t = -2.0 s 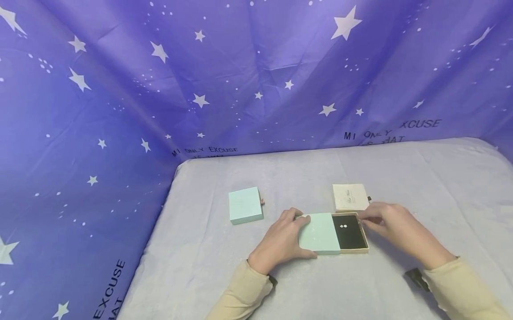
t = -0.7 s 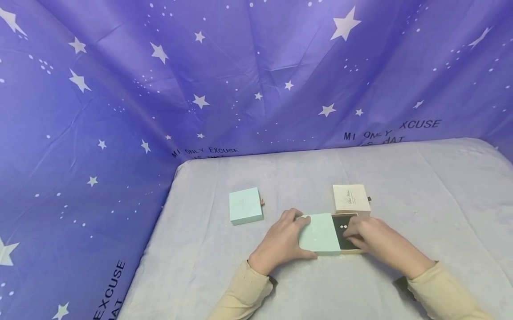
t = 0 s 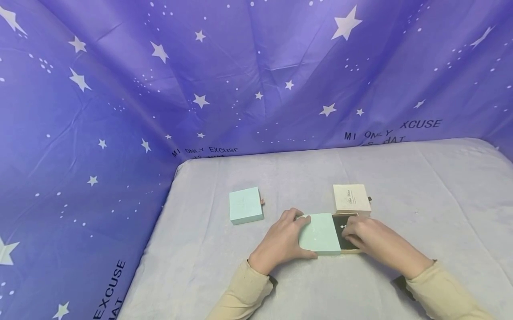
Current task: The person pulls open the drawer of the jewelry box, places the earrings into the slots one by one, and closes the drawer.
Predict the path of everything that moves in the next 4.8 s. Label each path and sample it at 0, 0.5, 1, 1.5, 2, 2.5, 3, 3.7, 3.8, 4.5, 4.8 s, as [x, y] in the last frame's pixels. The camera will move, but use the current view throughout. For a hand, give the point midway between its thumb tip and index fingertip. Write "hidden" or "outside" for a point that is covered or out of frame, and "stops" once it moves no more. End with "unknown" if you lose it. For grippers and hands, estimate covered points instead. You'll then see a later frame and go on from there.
right hand: [355, 242] [352, 242] [351, 241] [359, 226] [369, 225] [372, 231] [371, 235] [372, 234] [371, 234] [361, 235] [355, 235]

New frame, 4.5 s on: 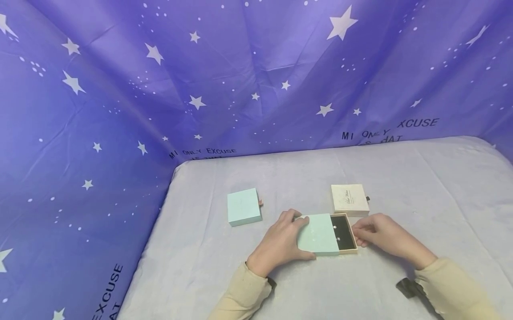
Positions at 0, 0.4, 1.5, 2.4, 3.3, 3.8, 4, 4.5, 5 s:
mint green jewelry box: [319, 234] [319, 234] [318, 234] [318, 235] [314, 226] [306, 210] [304, 207] stops
left hand: [319, 239] [319, 239] [319, 239] [319, 239] [315, 231] [306, 213] stops
right hand: [359, 235] [353, 235] [345, 239] [331, 231] [327, 226] [319, 209] [318, 207] [318, 208] [313, 207]

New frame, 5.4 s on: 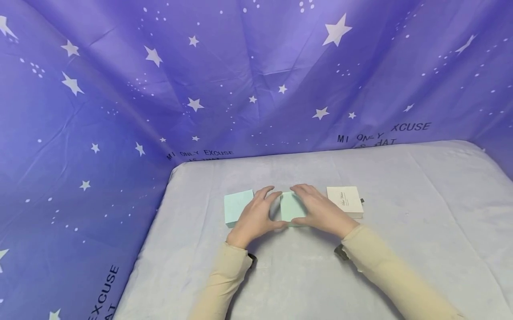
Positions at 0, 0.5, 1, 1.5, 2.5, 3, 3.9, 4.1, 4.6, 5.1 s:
pale turquoise jewelry box: [238, 207] [238, 207] [240, 207] [241, 207] [243, 205] [251, 204] [274, 214] [281, 218] [292, 229] [301, 242]
left hand: [291, 209] [263, 204] [248, 206] [248, 209] [249, 208] [256, 207] [277, 218] [283, 221] [297, 231] [305, 242]
right hand: [298, 204] [275, 202] [259, 207] [256, 209] [259, 207] [267, 206] [290, 219] [296, 222] [311, 233] [320, 245]

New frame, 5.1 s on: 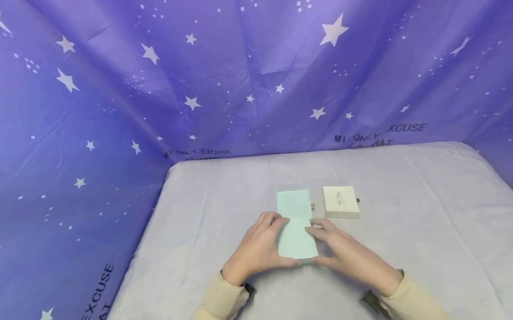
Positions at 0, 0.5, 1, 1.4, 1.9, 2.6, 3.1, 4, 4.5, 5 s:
right hand: [315, 244] [319, 248] [321, 245] [324, 235] [327, 238] [329, 247] [328, 245] [350, 244] [354, 243] [355, 240]

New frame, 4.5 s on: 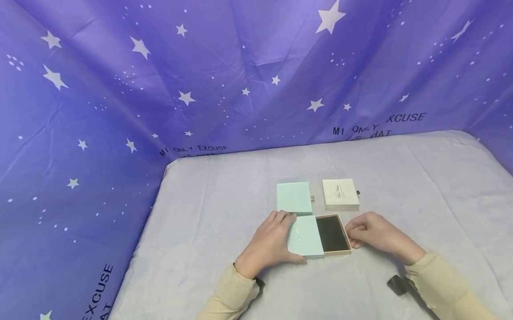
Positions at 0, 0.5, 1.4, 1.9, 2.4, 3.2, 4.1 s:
right hand: [354, 237] [356, 234] [382, 210] [399, 210] [404, 207] [409, 205] [408, 197]

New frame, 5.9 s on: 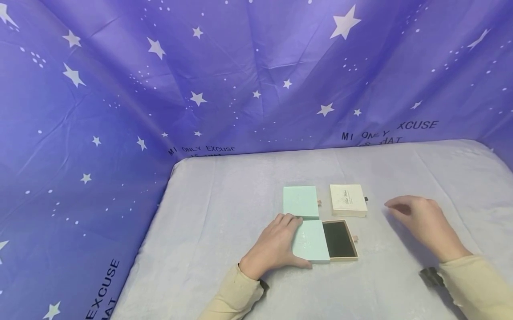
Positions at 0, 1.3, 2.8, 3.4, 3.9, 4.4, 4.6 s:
tiny stud earring: [386, 207] [341, 224] [330, 234] hidden hidden hidden hidden
right hand: [396, 208] [351, 225] [340, 237] stops

